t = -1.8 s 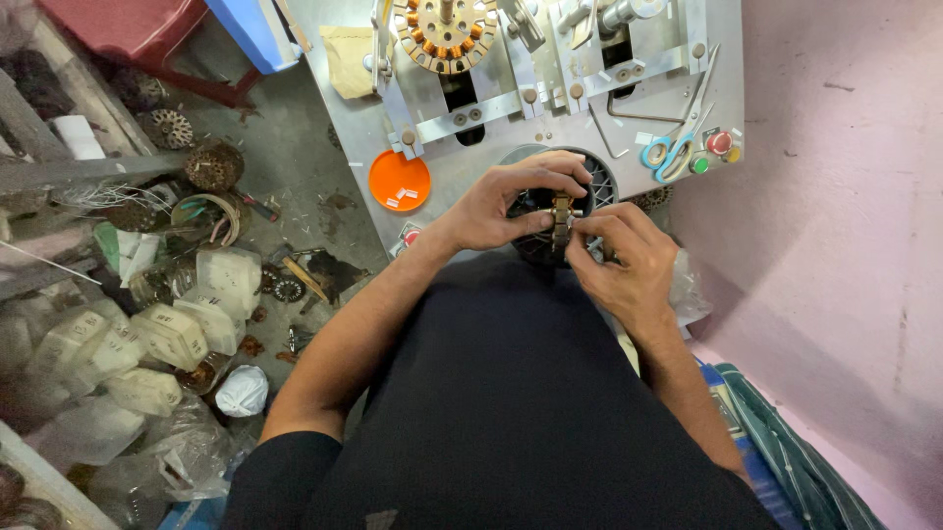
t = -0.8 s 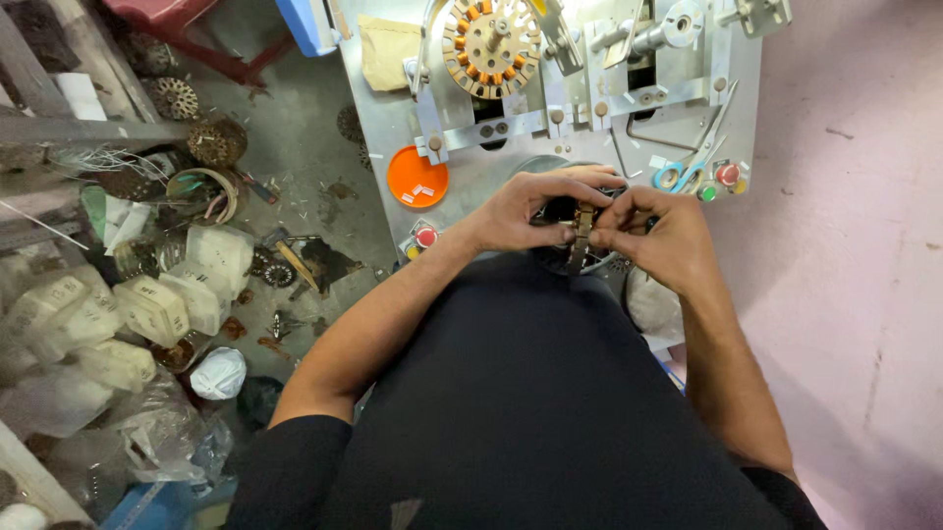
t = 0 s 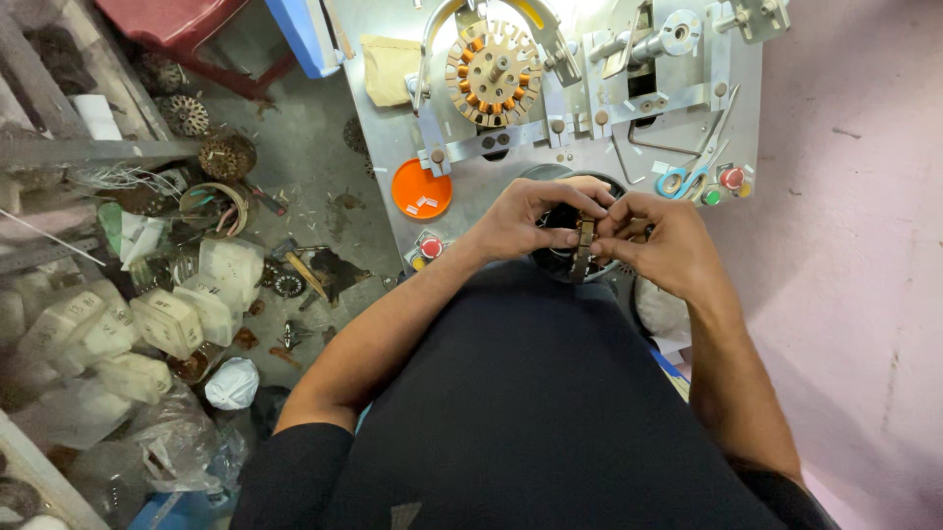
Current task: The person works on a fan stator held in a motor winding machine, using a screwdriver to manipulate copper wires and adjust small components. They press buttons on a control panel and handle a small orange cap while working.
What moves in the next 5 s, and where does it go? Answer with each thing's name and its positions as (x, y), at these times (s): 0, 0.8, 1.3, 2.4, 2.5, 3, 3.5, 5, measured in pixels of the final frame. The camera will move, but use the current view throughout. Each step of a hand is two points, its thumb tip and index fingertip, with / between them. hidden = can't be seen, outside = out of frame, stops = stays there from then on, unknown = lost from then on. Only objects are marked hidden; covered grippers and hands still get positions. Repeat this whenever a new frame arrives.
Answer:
copper-wound fan stator with shaft: (584, 244) (586, 232) (582, 233) (592, 234) (591, 234) (592, 235) (593, 233) (582, 205)
green-handled screwdriver: hidden (683, 228) (672, 251) (655, 285) (642, 293) (643, 283) (687, 245) hidden
left hand: (578, 244)/(598, 216) (560, 236)/(600, 195) (566, 235)/(596, 187) (589, 247)/(621, 196) (587, 238)/(618, 200) (592, 240)/(614, 210) (591, 235)/(616, 207) (77, 506)/outside
right hand: (598, 248)/(609, 235) (703, 224)/(730, 204) (646, 247)/(732, 236) (630, 269)/(696, 305) (624, 274)/(680, 319) (623, 259)/(660, 288) (657, 242)/(725, 253) (440, 182)/(437, 176)

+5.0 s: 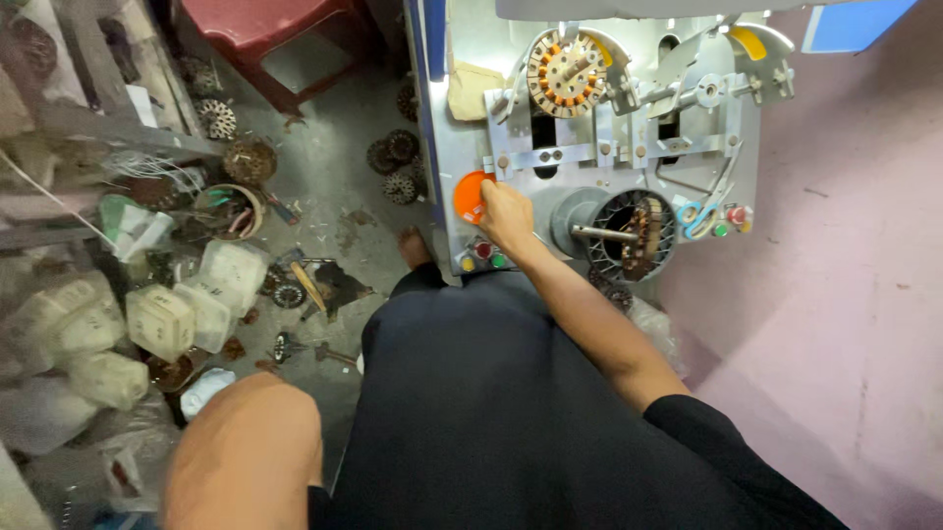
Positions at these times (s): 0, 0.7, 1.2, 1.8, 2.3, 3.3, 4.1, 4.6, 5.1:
copper-wound fan stator with shaft: (638, 238) (638, 238) (638, 238) (649, 235) (649, 243) (660, 239) (655, 241) (669, 246) (672, 247)
green-handled screwdriver: hidden (600, 244) (648, 254) (703, 265) (699, 259) (690, 246) (673, 248) (684, 257) (669, 264)
small white insulation strip: hidden hidden (679, 239) (669, 245) (662, 246) (646, 246) hidden hidden hidden
left hand: (412, 413)/(382, 412) (566, 214)/(565, 208) (668, 239)/(669, 227) (652, 237)/(661, 207) (648, 247)/(663, 219) (642, 247)/(665, 218) (626, 248)/(665, 216) (644, 258)/(665, 222) (642, 262)/(667, 221)
right hand: (490, 202)/(489, 197) (579, 229)/(575, 220) (686, 239)/(692, 225) (678, 247)/(682, 241) (665, 252)/(676, 246) (652, 252)/(656, 236) (642, 257)/(651, 246) stops

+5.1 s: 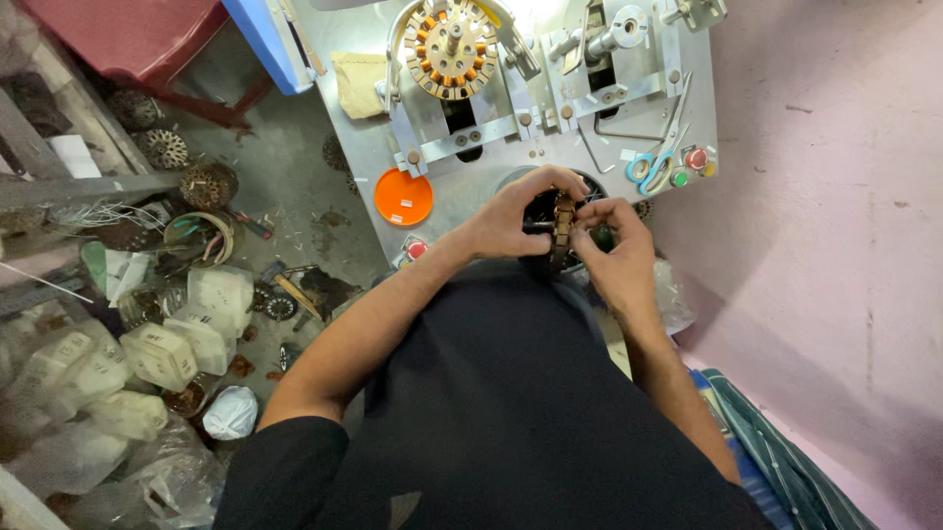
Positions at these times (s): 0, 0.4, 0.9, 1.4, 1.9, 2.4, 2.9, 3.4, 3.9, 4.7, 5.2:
copper-wound fan stator with shaft: (561, 231) (569, 236) (606, 225) (603, 232) (594, 235) stops
green-handled screwdriver: (603, 236) (657, 229) (624, 273) (615, 242) (633, 225) (627, 219) (704, 315) (599, 398) (570, 258) (616, 269) (607, 270)
small white insulation strip: (405, 202) (405, 202) (405, 202) (405, 202) (405, 202) (405, 202) (405, 202) (461, 216) (525, 233) (580, 235) (576, 236)
left hand: (560, 242)/(581, 194) (572, 267)/(602, 183) (561, 238)/(589, 187) (557, 242)/(582, 207) (558, 232)/(577, 203) (558, 232)/(574, 202) (498, 196)/(488, 183) (409, 197)/(401, 193) (513, 242)/(510, 229) (550, 230)/(570, 183) (564, 240)/(579, 208)
right hand: (578, 234)/(585, 219) (673, 224)/(689, 209) (597, 265)/(670, 274) (596, 241)/(638, 241) (608, 223)/(662, 212) (606, 221)/(656, 196) (652, 297)/(715, 308) (548, 404)/(546, 412) (532, 242)/(538, 225) (588, 244)/(598, 236) (586, 243)/(593, 236)

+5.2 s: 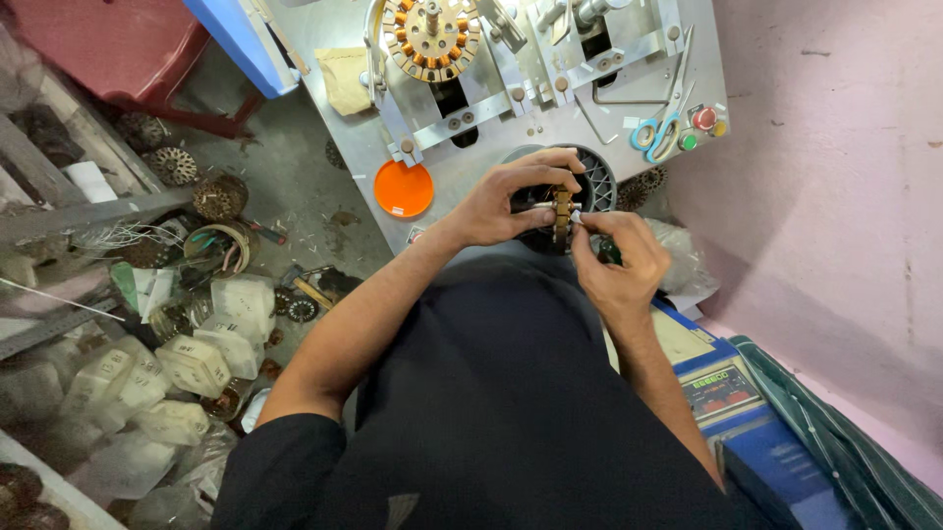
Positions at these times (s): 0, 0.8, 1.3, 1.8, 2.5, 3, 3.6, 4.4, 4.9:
green-handled screwdriver: (606, 249) (595, 238) (622, 214) (615, 193) (648, 201) (647, 240) (602, 259) (610, 261) (617, 237)
left hand: (558, 222)/(572, 187) (556, 210)/(571, 184) (550, 219)/(571, 182) (556, 223)/(577, 179) (570, 264)/(578, 160) (566, 229)/(589, 172) (559, 215)/(576, 178) stops
right hand: (582, 223)/(587, 215) (573, 218)/(577, 211) (581, 222)/(580, 206) (578, 216)/(586, 207) (666, 187)/(692, 165) (619, 234)/(696, 236) (590, 248)/(633, 277) (594, 244)/(642, 275) (597, 226)/(633, 245)

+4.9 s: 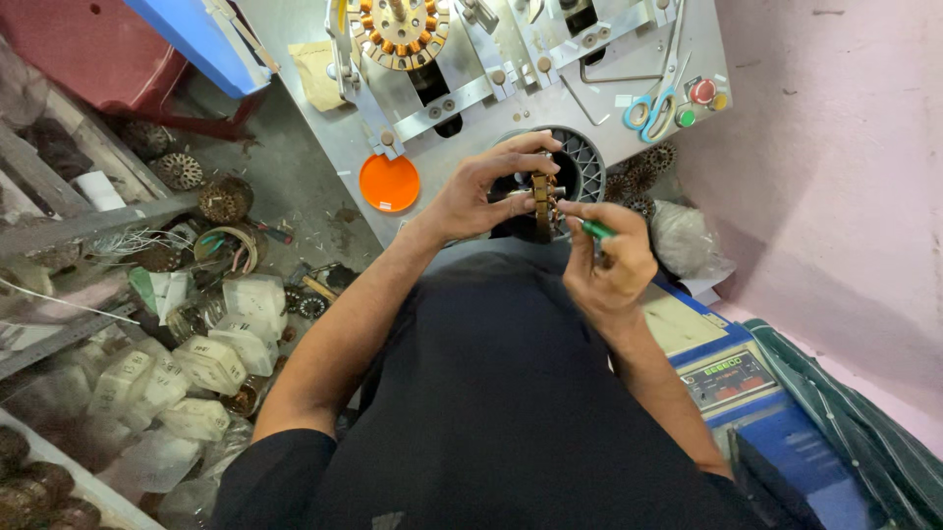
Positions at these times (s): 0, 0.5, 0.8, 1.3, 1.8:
green-handled screwdriver: (591, 227) (619, 199) (607, 173) (670, 194) (631, 208)
left hand: (537, 206)/(553, 168) (532, 198)/(551, 167) (532, 200)/(551, 169) (413, 189)/(396, 188) (395, 197)/(377, 192)
right hand: (572, 215)/(605, 235) (591, 198)/(654, 191) (582, 183)/(627, 157) (645, 181)/(712, 189) (606, 201)/(672, 195)

